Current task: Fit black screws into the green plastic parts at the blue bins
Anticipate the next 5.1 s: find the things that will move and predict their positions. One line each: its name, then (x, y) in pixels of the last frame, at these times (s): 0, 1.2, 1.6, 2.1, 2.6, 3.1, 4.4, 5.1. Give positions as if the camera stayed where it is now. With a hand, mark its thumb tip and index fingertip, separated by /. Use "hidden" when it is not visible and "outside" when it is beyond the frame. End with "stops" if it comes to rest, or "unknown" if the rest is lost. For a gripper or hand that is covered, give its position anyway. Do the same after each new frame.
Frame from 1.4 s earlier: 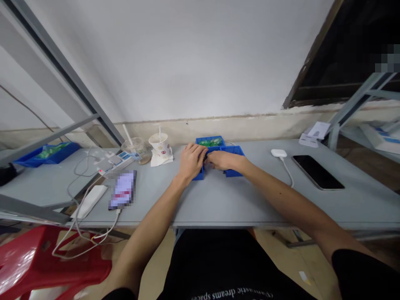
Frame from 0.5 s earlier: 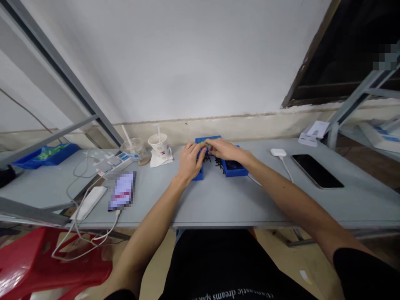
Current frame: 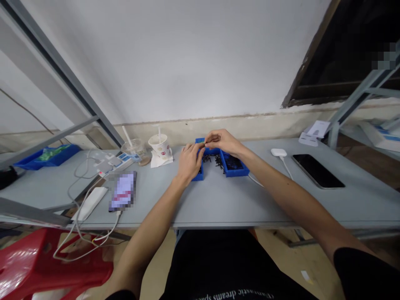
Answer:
small black screw: (205, 145) (213, 142) (219, 141) hidden hidden hidden hidden hidden
small black screw: hidden hidden hidden hidden hidden (206, 149) (214, 210) (207, 213)
right hand: (204, 147)/(205, 143) (215, 143)/(217, 147) (220, 143)/(222, 146) (211, 159)/(208, 162) (212, 159)/(208, 162) (209, 153)/(207, 153) (205, 207)/(208, 206) (212, 215)/(207, 215)

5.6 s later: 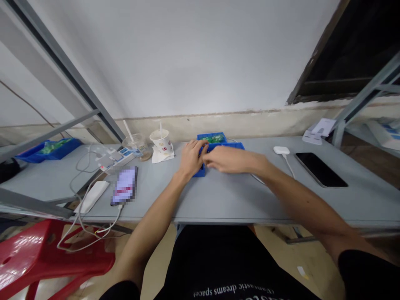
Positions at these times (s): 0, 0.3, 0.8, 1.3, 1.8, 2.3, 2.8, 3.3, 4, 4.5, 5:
small black screw: (204, 162) (207, 142) (207, 142) (206, 144) (219, 137) (228, 139) hidden hidden hidden hidden hidden
left hand: (207, 146)/(209, 145) (209, 146)/(209, 142) (209, 146)/(208, 147) (209, 146)/(208, 148) (210, 147)/(209, 148) (209, 147)/(209, 148) (206, 144)/(206, 146) (200, 141)/(203, 141) (196, 139)/(198, 137) (204, 145)/(205, 145) (208, 147)/(209, 142)
right hand: (210, 167)/(208, 172) (212, 143)/(208, 146) (207, 141)/(209, 148) (210, 143)/(209, 146) (222, 139)/(222, 139) (231, 141)/(231, 143) (233, 161)/(233, 161) (227, 147)/(227, 148) (215, 158)/(211, 163) (214, 157)/(211, 158) (210, 148)/(210, 140)

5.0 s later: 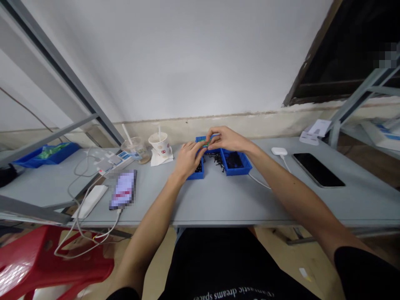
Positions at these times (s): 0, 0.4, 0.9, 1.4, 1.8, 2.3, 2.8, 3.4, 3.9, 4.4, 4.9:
small black screw: hidden hidden hidden hidden (207, 151) (203, 145) (201, 146) hidden hidden hidden hidden
small black screw: hidden hidden hidden hidden hidden hidden hidden hidden (206, 158) (207, 148) (205, 147)
left hand: (206, 149)/(207, 144) (203, 149)/(205, 149) (203, 148)/(201, 148) (192, 144)/(188, 153) (201, 148)/(201, 149) (205, 149)/(203, 148) (200, 147)/(200, 146) (198, 147)/(195, 154) (203, 152)/(205, 152) (207, 152)/(207, 152) (205, 149)/(205, 149)
right hand: (208, 150)/(209, 142) (204, 148)/(206, 143) (202, 145)/(204, 143) (207, 159)/(206, 161) (210, 152)/(208, 155) (201, 144)/(205, 146) (202, 147)/(201, 147) (210, 164)/(209, 169) (214, 162)/(209, 165) (208, 150)/(209, 141) (205, 151)/(206, 149)

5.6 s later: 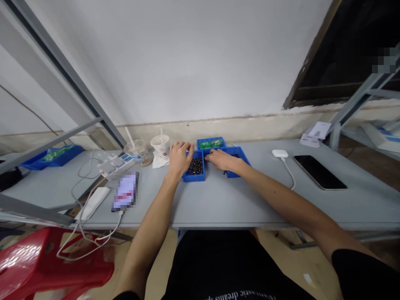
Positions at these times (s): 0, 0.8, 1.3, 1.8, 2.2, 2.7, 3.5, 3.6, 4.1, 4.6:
left hand: (194, 145)/(192, 151) (201, 150)/(200, 152) (208, 154)/(208, 152) (198, 147)/(197, 152) (191, 143)/(191, 151) (202, 150)/(201, 151) (204, 150)/(203, 154) (203, 151)/(202, 154) (193, 145)/(192, 153) (203, 152)/(204, 146)
right hand: (215, 160)/(205, 163) (212, 161)/(209, 165) (208, 155)/(208, 151) (210, 150)/(207, 153) (215, 158)/(214, 162) (207, 153)/(204, 154) (200, 147)/(204, 148) (200, 148)/(205, 150) (215, 167)/(214, 169) (207, 153)/(205, 150)

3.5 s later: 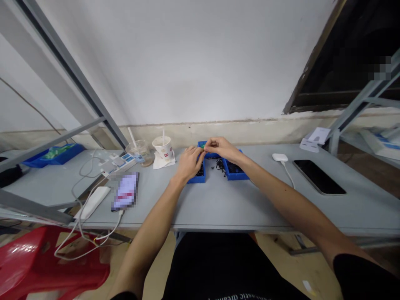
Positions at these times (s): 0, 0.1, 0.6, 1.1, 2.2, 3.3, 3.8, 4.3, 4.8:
small black screw: hidden hidden hidden hidden hidden (207, 163) (214, 157) (216, 159) hidden
left hand: (205, 153)/(204, 156) (205, 153)/(204, 156) (195, 147)/(193, 155) (205, 154)/(205, 148) (197, 151)/(197, 157) (203, 151)/(201, 157) (213, 160)/(214, 159) (216, 161)/(215, 162) (200, 152)/(197, 157)
right hand: (203, 149)/(206, 150) (202, 150)/(207, 153) (215, 169)/(215, 171) (208, 155)/(207, 152) (212, 155)/(208, 158) (212, 165)/(209, 168) (216, 158)/(214, 159) (216, 161)/(214, 162) (231, 147)/(226, 149)

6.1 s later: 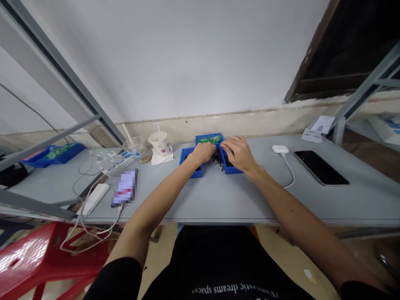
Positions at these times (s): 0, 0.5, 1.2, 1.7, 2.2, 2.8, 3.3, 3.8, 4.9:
small black screw: hidden (217, 145) (212, 152) (213, 153) hidden hidden hidden hidden hidden
small black screw: hidden hidden hidden hidden hidden hidden (219, 169) (216, 148) hidden
left hand: (210, 152)/(213, 155) (214, 149)/(216, 147) (211, 154)/(212, 151) (212, 154)/(212, 153) (194, 142)/(194, 145) (217, 171)/(222, 171) (216, 172)/(219, 173) (213, 150)/(216, 151) (216, 165)/(218, 166)
right hand: (222, 144)/(219, 149) (218, 148)/(217, 152) (213, 153)/(211, 156) (214, 153)/(212, 157) (222, 144)/(219, 148) (219, 147)/(217, 151) (219, 147)/(217, 152) (219, 148)/(215, 149) (227, 139)/(226, 145)

